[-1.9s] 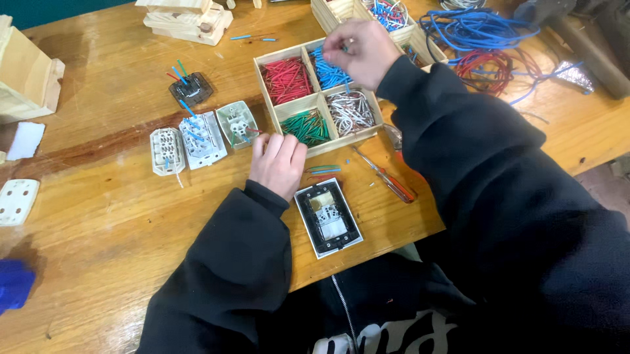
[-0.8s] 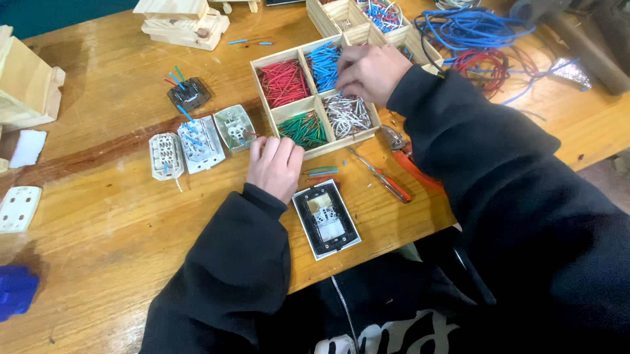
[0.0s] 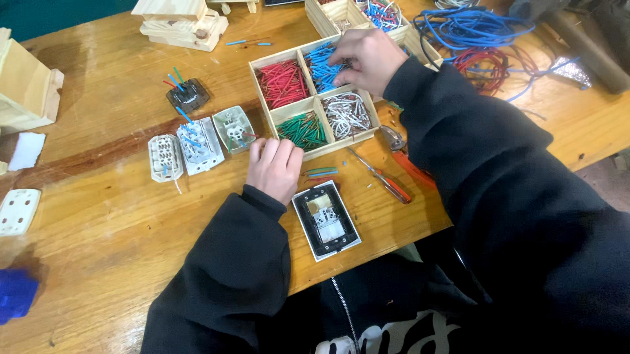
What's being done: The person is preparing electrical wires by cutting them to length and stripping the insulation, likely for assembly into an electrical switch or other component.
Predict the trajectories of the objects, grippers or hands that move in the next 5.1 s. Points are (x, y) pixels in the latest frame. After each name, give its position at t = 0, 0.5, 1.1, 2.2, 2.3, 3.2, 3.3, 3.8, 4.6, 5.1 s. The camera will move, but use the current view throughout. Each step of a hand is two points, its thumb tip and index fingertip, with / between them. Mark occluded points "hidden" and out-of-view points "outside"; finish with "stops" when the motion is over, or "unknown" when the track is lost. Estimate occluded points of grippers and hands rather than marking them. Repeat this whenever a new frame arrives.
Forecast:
left hand: (287, 150)/(294, 159) (284, 152)/(294, 158) (283, 152)/(293, 159) (282, 153)/(294, 159) (283, 153)/(295, 160) (287, 153)/(294, 162) (287, 153)/(295, 162) (287, 152)/(295, 163) (287, 153)/(295, 161) (298, 144)/(304, 146)
right hand: (332, 86)/(331, 64) (355, 93)/(361, 98) (355, 90)/(363, 95) (385, 85)/(395, 88) (377, 86)/(386, 92) (338, 63)/(343, 59) (344, 58)/(344, 56) (340, 45)/(334, 42) (339, 47)/(330, 37) (477, 57)/(483, 44)

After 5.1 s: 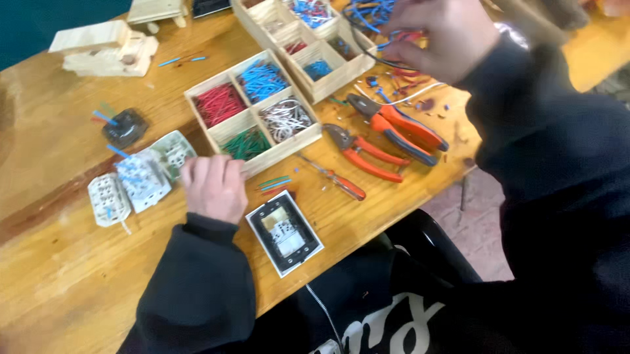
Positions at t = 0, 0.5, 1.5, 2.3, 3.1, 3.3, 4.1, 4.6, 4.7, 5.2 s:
orange and black combination pliers: (391, 121) (391, 121) (391, 121) (391, 121) (378, 117) (327, 174) (290, 192) (288, 195) (288, 194) (294, 187)
short blue wire: hidden hidden (386, 119) (262, 171) (252, 189) (252, 193) (247, 201) (251, 202) (250, 201) (258, 202)
left hand: (229, 168)/(236, 169) (251, 158)/(247, 153) (342, 174)/(331, 143) (257, 176)/(266, 159) (259, 183)/(262, 180) (263, 186)/(262, 182) (246, 202)/(250, 193) (246, 205)/(254, 198) (246, 204)/(254, 198) (251, 206)/(259, 204)
right hand: (381, 51)/(384, 37) (449, 97)/(443, 95) (387, 125)/(388, 122) (347, 147)/(350, 140) (379, 122)/(361, 117) (304, 206)/(304, 167) (299, 188)/(269, 165) (301, 180)/(270, 156) (298, 182)/(269, 156) (297, 176)/(283, 161)

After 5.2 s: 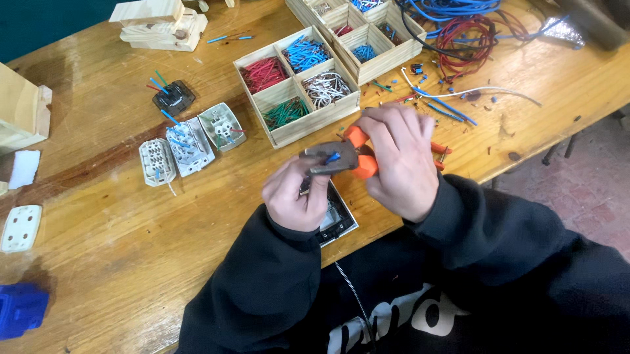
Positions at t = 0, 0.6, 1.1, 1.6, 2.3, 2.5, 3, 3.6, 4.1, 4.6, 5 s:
short blue wire: (330, 160) (344, 166) (351, 175) (351, 181) (343, 172) (334, 156) (323, 150) (333, 159) (334, 164) (333, 156) (325, 153)
left hand: (325, 163)/(329, 163) (339, 165)/(338, 170) (333, 172)/(346, 174) (342, 176)/(351, 189) (344, 171)/(351, 171) (329, 169)/(341, 165) (321, 157)/(322, 156) (334, 165)/(339, 165) (334, 169)/(343, 169) (330, 168)/(338, 176) (323, 160)/(335, 170)
right hand: (363, 144)/(355, 126) (351, 139)/(352, 136) (334, 133)/(336, 125) (327, 139)/(338, 127) (337, 139)/(340, 132) (349, 150)/(345, 134) (368, 136)/(351, 118) (346, 139)/(362, 131) (351, 140)/(350, 126) (355, 171)/(361, 159) (357, 144)/(346, 124)

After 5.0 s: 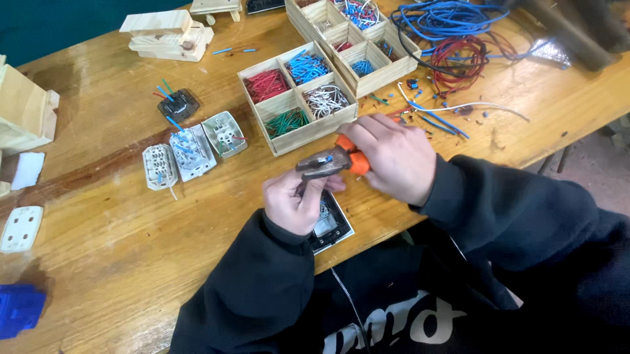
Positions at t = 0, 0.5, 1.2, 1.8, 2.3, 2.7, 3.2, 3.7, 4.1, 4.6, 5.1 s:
orange and black combination pliers: (350, 156) (354, 153) (366, 159) (358, 156) (359, 152) (359, 153) (361, 159) (366, 163) (360, 157) (363, 161) (357, 156)
short blue wire: (326, 161) (329, 204) (331, 214) (336, 193) (331, 206) (331, 207) (332, 215) (345, 186) (338, 176) (344, 181) (344, 179)
left hand: (324, 168)/(335, 178) (328, 178)/(342, 180) (339, 181)/(346, 185) (341, 180)/(345, 182) (342, 178)/(347, 186) (338, 177)/(346, 184) (342, 182)/(351, 190) (341, 183)/(351, 187) (335, 177)/(342, 181) (343, 178)/(348, 183) (340, 178)/(348, 183)
right hand: (357, 154)/(346, 135) (344, 141)/(334, 129) (352, 143)/(362, 141) (339, 141)/(338, 125) (341, 136)/(341, 124) (342, 132)/(342, 125) (345, 143)/(347, 136) (348, 142)/(355, 143) (342, 146)/(356, 140) (348, 155)/(356, 143) (347, 144)/(341, 132)

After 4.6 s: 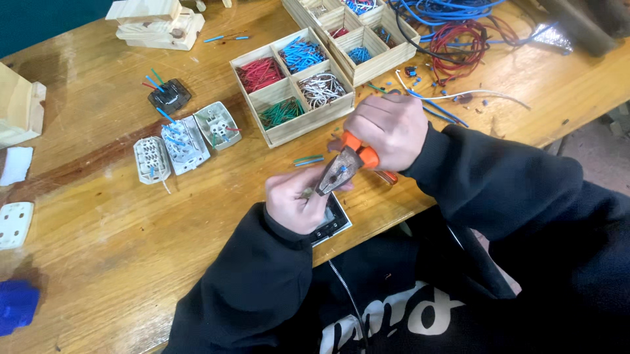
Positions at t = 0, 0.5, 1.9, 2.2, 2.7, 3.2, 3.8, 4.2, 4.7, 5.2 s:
orange and black combination pliers: (359, 150) (364, 145) (369, 137) (361, 135) (359, 138) (367, 132) (420, 102) (410, 107) (418, 113) (418, 113)
orange-handled snips: hidden hidden hidden hidden hidden hidden (397, 137) (397, 137) (395, 130) (385, 163)
short blue wire: (340, 172) (339, 170) (341, 170) (338, 170) (331, 195) (325, 181) (318, 164) (310, 176) (310, 173) (314, 165)
left hand: (338, 169)/(344, 174) (336, 169)/(344, 174) (333, 171)/(341, 176) (334, 169)/(345, 175) (330, 167)/(343, 169) (331, 166)/(342, 168) (321, 158)/(326, 156) (310, 152)/(328, 152) (310, 151)/(325, 150) (317, 153)/(328, 152)
right hand: (344, 145)/(352, 132) (342, 133)/(336, 121) (340, 125)/(326, 109) (337, 121)/(327, 108) (347, 115)/(340, 112) (346, 125)/(343, 106) (420, 121)/(430, 87) (407, 127)/(418, 96) (400, 153)/(406, 110) (393, 172)/(368, 129)

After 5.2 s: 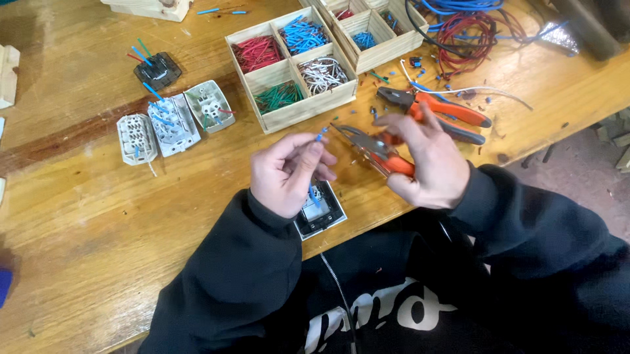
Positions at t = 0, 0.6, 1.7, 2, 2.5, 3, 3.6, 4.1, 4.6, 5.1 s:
short blue wire: (315, 157) (320, 149) stops
right hand: (395, 169)/(373, 122) (383, 172)/(357, 140) (381, 171)/(362, 142) (383, 171)/(366, 147) (380, 172)/(365, 147) (382, 170)/(369, 144) (379, 170)/(369, 148) (383, 171)/(369, 144) (379, 169)/(370, 145) (380, 165)/(366, 137)

